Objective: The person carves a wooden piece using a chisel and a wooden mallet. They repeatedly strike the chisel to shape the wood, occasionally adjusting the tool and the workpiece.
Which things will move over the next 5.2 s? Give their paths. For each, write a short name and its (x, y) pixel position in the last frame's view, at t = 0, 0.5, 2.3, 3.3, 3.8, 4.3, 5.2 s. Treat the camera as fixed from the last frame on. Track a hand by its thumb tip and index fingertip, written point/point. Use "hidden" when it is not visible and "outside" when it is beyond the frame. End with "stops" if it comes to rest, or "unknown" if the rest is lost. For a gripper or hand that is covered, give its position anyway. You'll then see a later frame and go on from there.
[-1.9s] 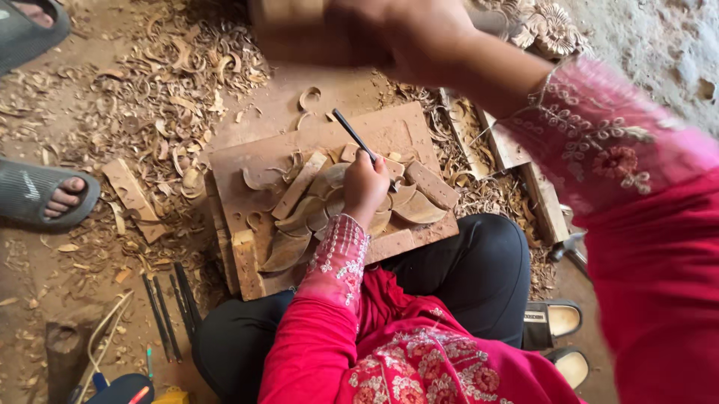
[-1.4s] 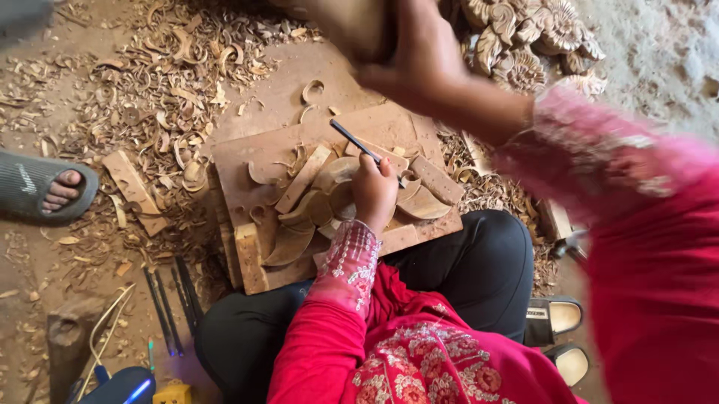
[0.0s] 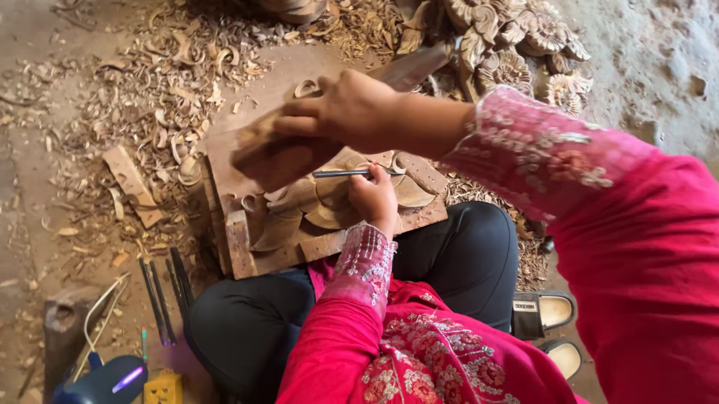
wooden mallet: (309, 140) (367, 104) hidden (379, 46) (383, 24) (388, 0) (380, 1)
narrow steel chisel: (354, 173) (349, 153) (360, 118) (372, 128) (368, 120) (371, 121) (372, 125)
left hand: (374, 163)/(375, 173) (365, 146)/(366, 154) (375, 133)/(365, 133) (382, 139)/(373, 139) (381, 134)/(374, 134) (388, 136)/(381, 139) (389, 142)/(381, 141)
right hand: (333, 141)/(275, 138) (399, 120)/(371, 74) unknown

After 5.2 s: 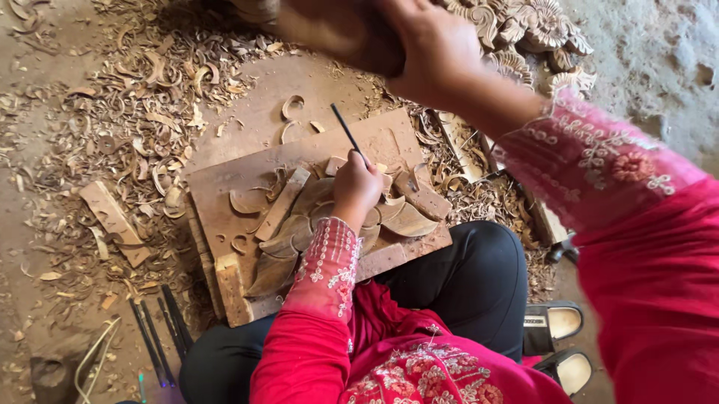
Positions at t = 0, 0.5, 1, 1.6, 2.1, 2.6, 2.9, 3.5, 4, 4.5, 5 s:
wooden mallet: (346, 31) (354, 79) (304, 99) (316, 164) (418, 141) (420, 232) (406, 232) (422, 203) (421, 205) stops
narrow steel chisel: (354, 146) (353, 150) (340, 176) (355, 197) (287, 197) (83, 389) outside (143, 344) (144, 347) (137, 327) (136, 339)
left hand: (373, 164)/(365, 163) (374, 163)/(365, 162) (366, 177)/(361, 179) (370, 185)/(370, 191) (328, 175)/(328, 173) (125, 353)/(112, 337) outside (179, 320)/(170, 309) (177, 313)/(172, 308) (162, 324)/(167, 319) (185, 334)/(184, 335)
right hand: (392, 76)/(364, 5) (379, 74)/(325, 32) (336, 121)/(271, 91) (331, 171)/(264, 178) (441, 205)/(454, 118) (431, 280)/(451, 215) (410, 275)/(435, 213) (426, 245)/(449, 192) (425, 249)/(447, 193) (422, 254)/(449, 194) (422, 253)/(449, 199)

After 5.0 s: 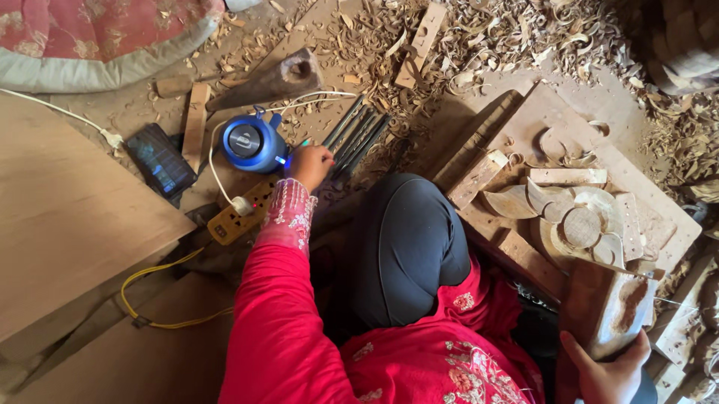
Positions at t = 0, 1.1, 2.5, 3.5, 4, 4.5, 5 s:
wooden mallet: (604, 312) (609, 311) (596, 306) (591, 325) (588, 324) (594, 326) outside
wide-tipped steel chisel: (365, 146) (362, 150) (370, 148) (595, 267) (601, 263) (615, 257) (620, 246)
left hand: (331, 160)/(328, 160) (351, 194)/(333, 178) (377, 175)/(377, 170) (604, 311)/(597, 291) (615, 304)/(596, 289) (637, 289)/(608, 278) (644, 264)/(618, 267)
right hand: (566, 337)/(634, 336) (570, 339)/(632, 330) (558, 328)/(633, 326) (553, 346)/(623, 341) (556, 348)/(624, 344) (564, 352)/(634, 342) (633, 354)/outside

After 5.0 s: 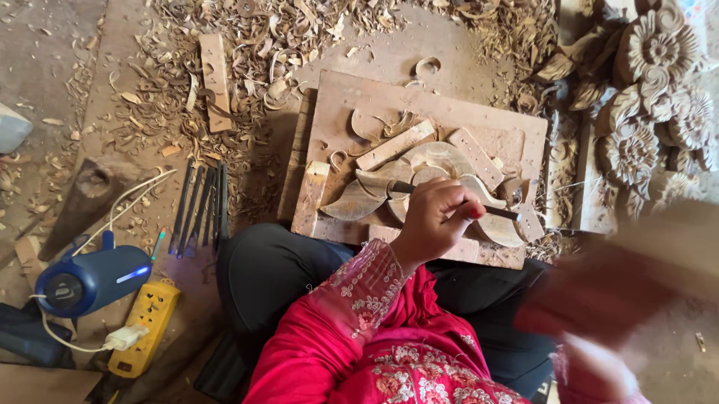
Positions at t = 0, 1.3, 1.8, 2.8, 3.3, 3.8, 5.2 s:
wooden mallet: (618, 281) (505, 238) (507, 239) (509, 240) (520, 243) (651, 268) (561, 230)
wide-tipped steel chisel: (452, 202) (325, 114) (451, 169) (444, 155) (447, 162) (445, 160) (385, 168)
left hand: (484, 207)/(474, 213) (353, 112)/(373, 122) (488, 157)/(477, 167) (472, 139)/(466, 150) (474, 151)/(472, 153) (472, 149)/(470, 153) (420, 173)/(426, 183)
right hand: (524, 294)/(618, 227) (490, 278)/(541, 226) (488, 278)/(543, 227) (489, 278)/(544, 229) (505, 272)/(563, 214) (654, 282)/(654, 227) (536, 280)/(597, 191)

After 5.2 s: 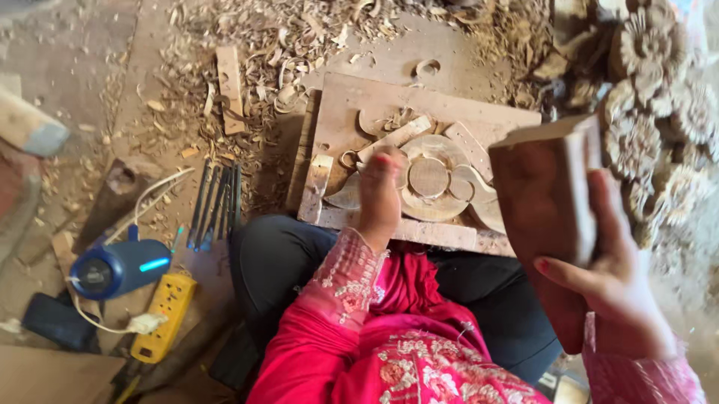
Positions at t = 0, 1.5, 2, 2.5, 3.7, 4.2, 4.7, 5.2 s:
wooden mallet: (550, 213) (584, 223) (585, 227) (587, 253) (607, 250) (615, 257) (599, 250) (497, 208)
wide-tipped steel chisel: (384, 163) (438, 182) (437, 181) (429, 169) (434, 173) (432, 172) (432, 168) (402, 162)
left hand: (417, 166)/(424, 176) (467, 187)/(460, 191) (466, 185)/(458, 190) (451, 171)/(450, 178) (460, 176)/(454, 182) (457, 173)/(450, 179) (447, 170)/(444, 179) (417, 157)/(423, 155)
right hand: (529, 261)/(583, 175) (569, 304)/(618, 210) (570, 296)/(599, 208) (592, 273)/(597, 202) (623, 274)/(607, 222) (626, 276)/(608, 238) (528, 256)/(568, 184) (488, 249)/(538, 185)

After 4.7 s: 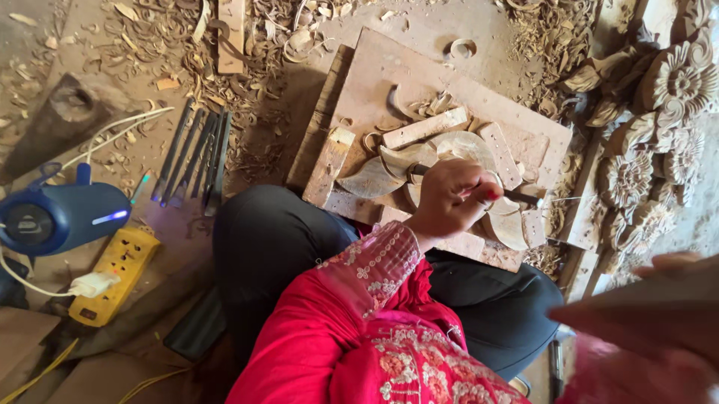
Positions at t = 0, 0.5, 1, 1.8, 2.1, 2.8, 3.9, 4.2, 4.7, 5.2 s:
wooden mallet: (646, 314) (526, 236) (514, 245) outside (652, 128) (586, 163) (567, 71) (533, 115) (499, 189) (498, 190)
wide-tipped steel chisel: (476, 185) (440, 169) (356, 172) (406, 176) (398, 167) (364, 149) (417, 143) (417, 161) (343, 176) (395, 126)
left hand: (497, 192)/(485, 199) (460, 168)/(466, 166) (382, 169)/(372, 164) (421, 178)/(414, 184) (413, 174)/(404, 174) (380, 154)/(372, 147) (425, 161)/(421, 153) (425, 161)/(418, 157) (375, 174)/(368, 167) (414, 147)/(408, 138)
right hand: (563, 302)/(623, 235) (506, 277)/(577, 223) (482, 286)/(560, 242) (595, 245)/outside (572, 192)/(588, 152) (550, 230)/(661, 162) (567, 141)/(633, 58) (536, 177)/(604, 101) (483, 245)/(540, 182) (484, 243)/(538, 184)

